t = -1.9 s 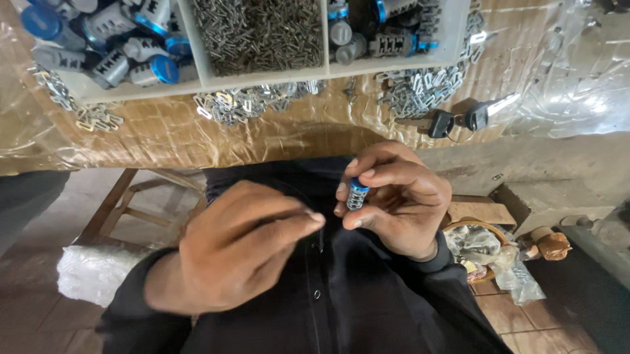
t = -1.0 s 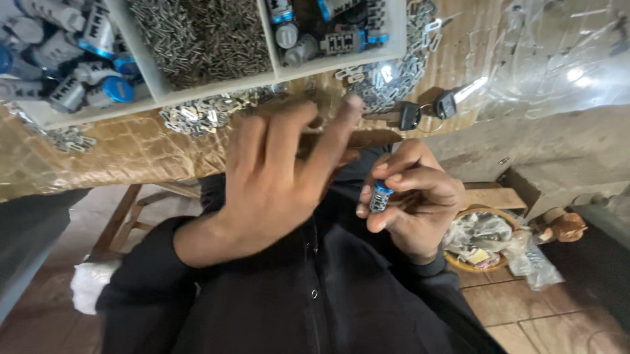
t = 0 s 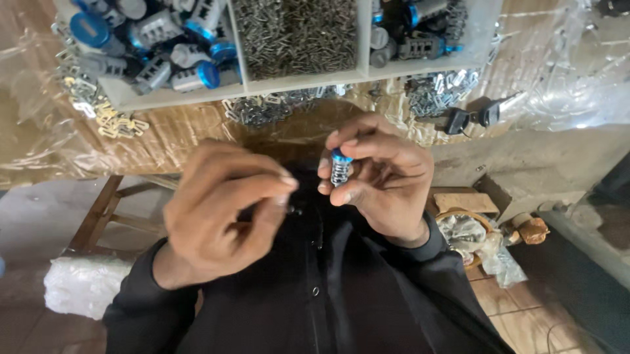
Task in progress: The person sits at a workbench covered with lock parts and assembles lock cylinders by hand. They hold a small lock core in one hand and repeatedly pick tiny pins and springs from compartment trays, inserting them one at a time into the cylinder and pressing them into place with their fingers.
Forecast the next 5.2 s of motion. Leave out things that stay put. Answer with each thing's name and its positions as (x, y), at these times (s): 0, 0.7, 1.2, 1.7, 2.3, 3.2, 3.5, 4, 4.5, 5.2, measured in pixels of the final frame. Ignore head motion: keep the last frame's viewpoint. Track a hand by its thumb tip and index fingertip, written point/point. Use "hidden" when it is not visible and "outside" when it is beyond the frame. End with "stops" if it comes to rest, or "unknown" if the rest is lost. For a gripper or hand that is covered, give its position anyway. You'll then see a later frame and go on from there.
lock core with blue cap: (340, 168) (356, 206) (365, 191) (355, 190) (359, 196) (366, 207) (371, 191) (348, 205) (372, 195) (375, 192)
left hand: (283, 193)/(282, 189) (351, 206)/(349, 191) (315, 247)/(322, 242) (342, 207)/(345, 205) (280, 235)/(277, 223) (302, 193)/(300, 190) (346, 206)/(351, 203) (330, 201)/(329, 178) (293, 170)/(304, 156) (308, 162)/(312, 138)
right hand: (338, 198)/(348, 155) (361, 234)/(361, 182) (370, 221)/(374, 173) (354, 217)/(360, 176) (304, 243)/(293, 214) (362, 229)/(367, 187) (370, 217)/(378, 175) (352, 230)/(354, 193) (368, 220)/(377, 180) (368, 218)/(387, 178)

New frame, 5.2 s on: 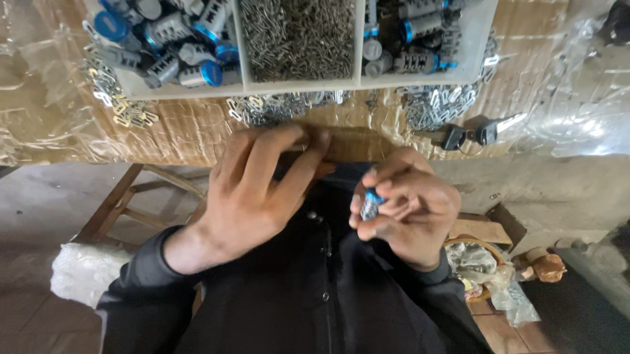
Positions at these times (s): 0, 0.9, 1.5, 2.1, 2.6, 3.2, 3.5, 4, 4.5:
lock core with blue cap: (371, 205) (354, 205) (365, 234) (442, 228) (406, 213) (364, 204) (391, 214) (545, 201) (338, 212)
pair of black-headed keys on a ring: (478, 135) (478, 135) (478, 135) (478, 135) (478, 135) (478, 135) (478, 135) (478, 135) (280, 222)
left hand: (309, 169)/(314, 146) (343, 221)/(346, 211) (359, 248)/(362, 219) (399, 163)/(398, 110) (329, 203)/(337, 192) (346, 218)/(354, 212) (383, 226)/(395, 224) (443, 151)/(463, 134) (312, 230)/(311, 214)
right hand: (363, 230)/(384, 191) (354, 224)/(359, 188) (368, 260)/(366, 216) (444, 256)/(452, 212) (394, 238)/(413, 196) (357, 231)/(367, 191) (388, 239)/(396, 202) (545, 217)/(552, 196) (347, 215)/(346, 197)

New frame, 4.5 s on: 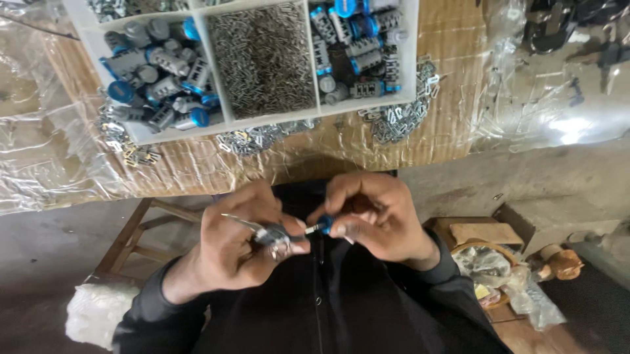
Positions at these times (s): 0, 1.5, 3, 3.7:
lock core with blue cap: (327, 224) (311, 13) (336, 42) (331, 64)
left hand: (303, 242)/(299, 227) (290, 54)/(266, 42) (297, 66)/(277, 44) (296, 63)/(264, 44)
right hand: (335, 226)/(333, 209) (331, 12)/outside (333, 65)/(346, 7) (334, 90)/(343, 42)

